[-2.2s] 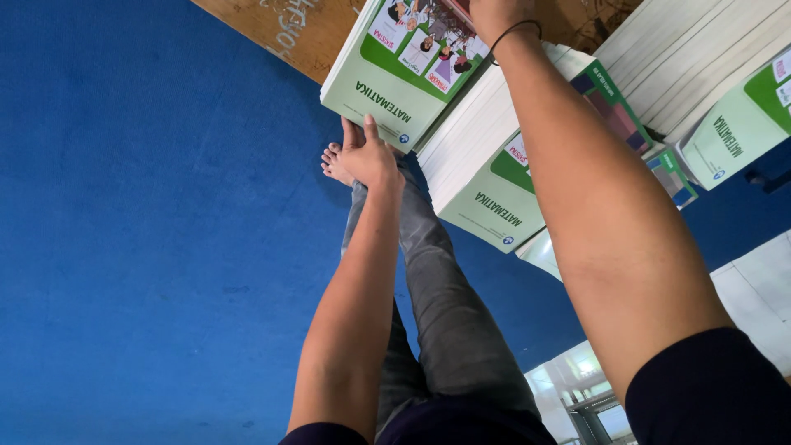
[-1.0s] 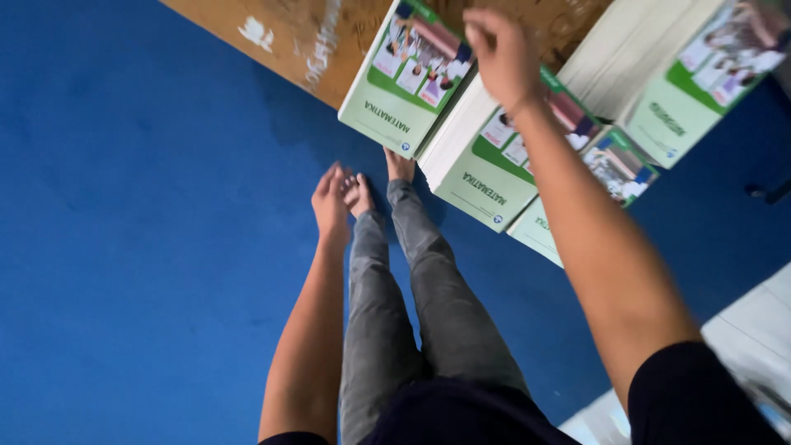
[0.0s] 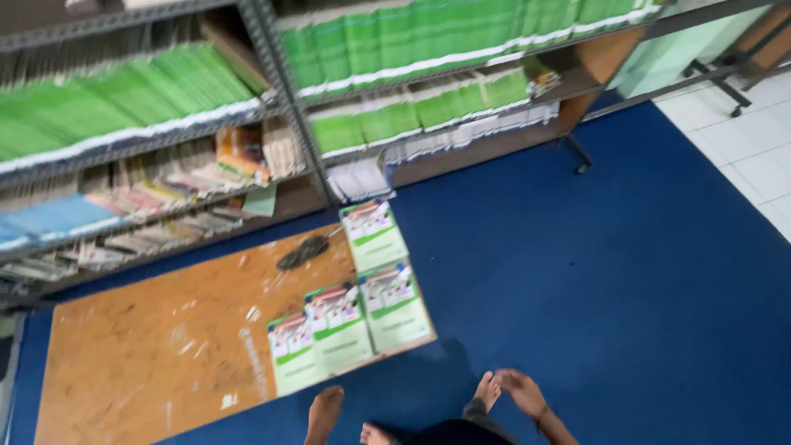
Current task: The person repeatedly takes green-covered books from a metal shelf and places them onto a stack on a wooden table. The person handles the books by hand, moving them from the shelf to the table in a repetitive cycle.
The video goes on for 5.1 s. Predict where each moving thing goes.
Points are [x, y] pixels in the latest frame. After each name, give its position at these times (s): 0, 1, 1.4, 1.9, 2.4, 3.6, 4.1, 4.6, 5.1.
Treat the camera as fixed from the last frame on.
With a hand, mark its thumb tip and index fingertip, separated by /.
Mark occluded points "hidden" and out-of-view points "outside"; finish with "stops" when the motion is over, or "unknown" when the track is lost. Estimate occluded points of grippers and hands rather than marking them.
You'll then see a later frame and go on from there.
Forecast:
green Matematika textbook: hidden outside outside outside outside outside outside outside [503, 48]
left hand: [345, 385]/[344, 382] [514, 255]/[511, 253] [499, 169]/[497, 166] [487, 29]/[484, 25] outside outside outside outside [551, 29]/[528, 19]
right hand: [501, 376]/[494, 372] [595, 260]/[585, 256] [567, 149]/[558, 146] [529, 48]/[523, 44] outside outside outside outside outside

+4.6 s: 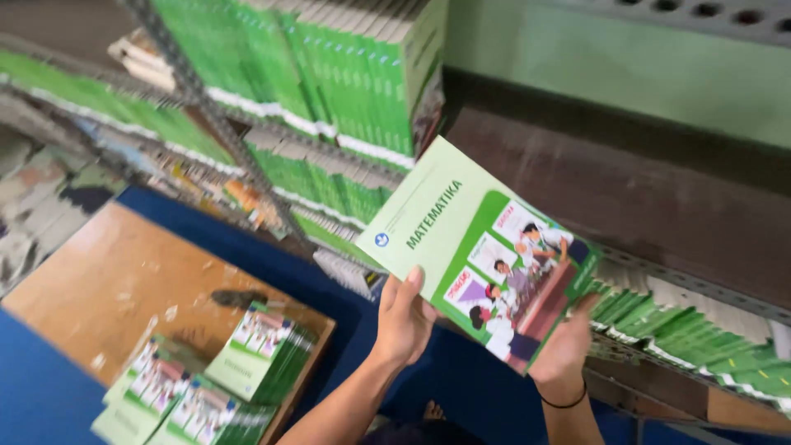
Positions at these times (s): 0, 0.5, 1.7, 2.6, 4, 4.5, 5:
green Matematika textbook: [480, 253] [360, 344] outside outside [139, 378] [154, 394] [154, 397]
left hand: [413, 270]/[429, 249] outside/[275, 380] outside outside [91, 402]/[89, 402] [112, 416]/[107, 415] [91, 434]/[99, 435]
right hand: [596, 295]/[545, 262] [431, 316]/[407, 308] outside [14, 396]/[23, 389] unknown

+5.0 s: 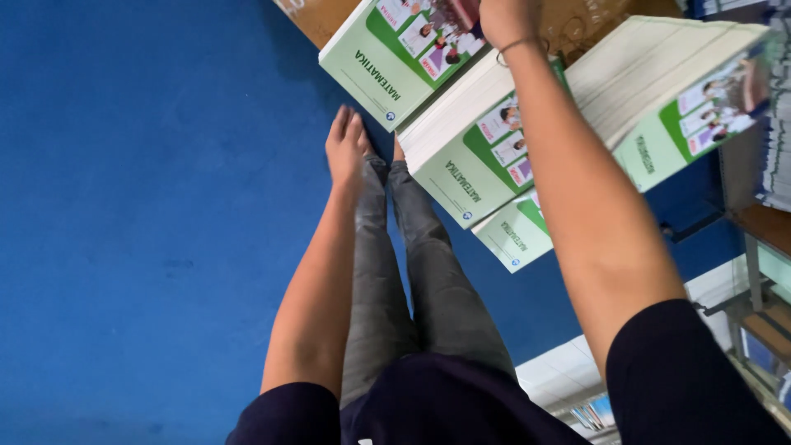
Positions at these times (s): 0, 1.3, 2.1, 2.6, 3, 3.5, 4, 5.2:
left hand: [354, 118]/[343, 107] [485, 333]/[479, 324] [632, 317]/[630, 306] outside unknown
right hand: outside [535, 404]/[529, 394] [698, 387]/[699, 378] outside outside outside outside outside

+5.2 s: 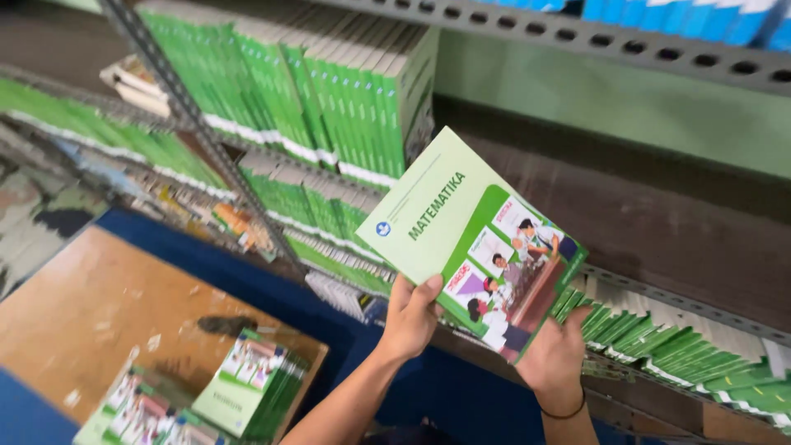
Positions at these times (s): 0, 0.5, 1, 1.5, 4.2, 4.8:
green Matematika textbook: [472, 244] [377, 326] outside outside [123, 437] [109, 435]
left hand: [435, 281]/[437, 264] [290, 409]/[316, 362] outside outside outside outside
right hand: [588, 301]/[519, 283] [437, 307]/[414, 299] outside outside [158, 390]/[164, 392] [140, 394]/[149, 395]

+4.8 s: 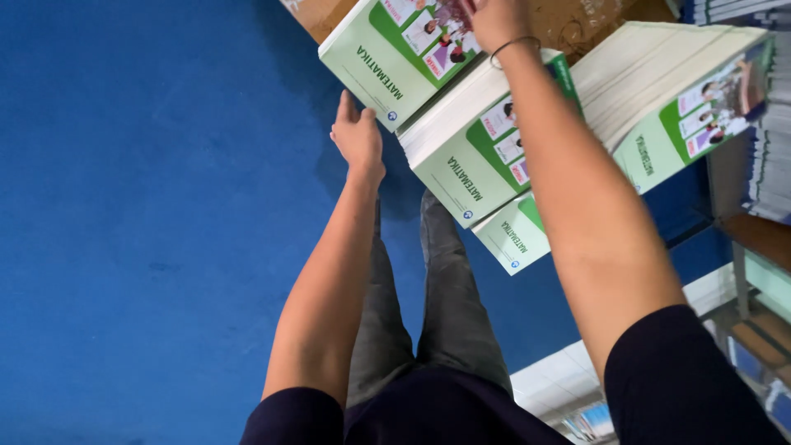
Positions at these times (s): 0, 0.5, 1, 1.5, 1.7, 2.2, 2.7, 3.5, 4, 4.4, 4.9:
green Matematika textbook: [402, 52] [428, 42] stops
left hand: [372, 115]/[351, 94] [337, 222]/[329, 210] [493, 296]/[490, 278] [662, 352]/[662, 338] [721, 350]/[723, 335] outside unknown
right hand: outside/[480, 3] [566, 201]/[578, 181] [625, 362]/[618, 349] [651, 395]/[645, 385] [708, 397]/[704, 385] outside outside outside outside outside outside

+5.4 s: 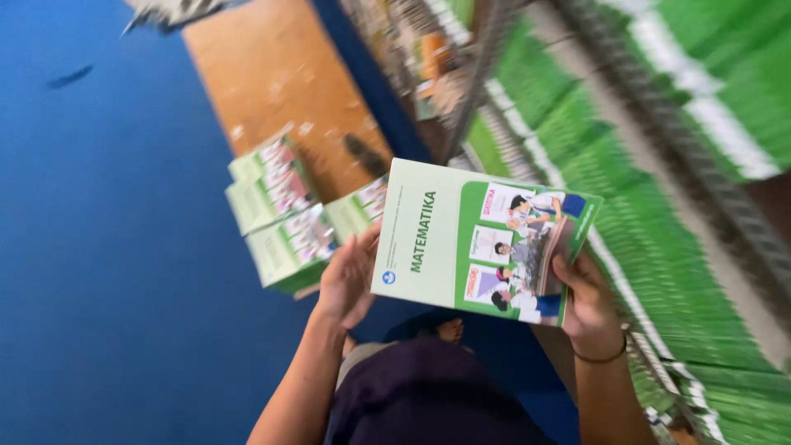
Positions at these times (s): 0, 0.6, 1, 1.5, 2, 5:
green Matematika textbook: [482, 242] [334, 293] [308, 275] [255, 239] [273, 191] [313, 209]
left hand: [349, 233]/[395, 221] [150, 336]/[172, 318] [129, 299]/[148, 287] [93, 211]/[107, 205] [155, 140]/[163, 141] [233, 173]/[236, 176]
right hand: [558, 260]/[551, 225] [287, 281]/[286, 271] [263, 236]/[265, 237] [202, 157]/[201, 160] [242, 123]/[249, 124] [284, 143]/[293, 143]

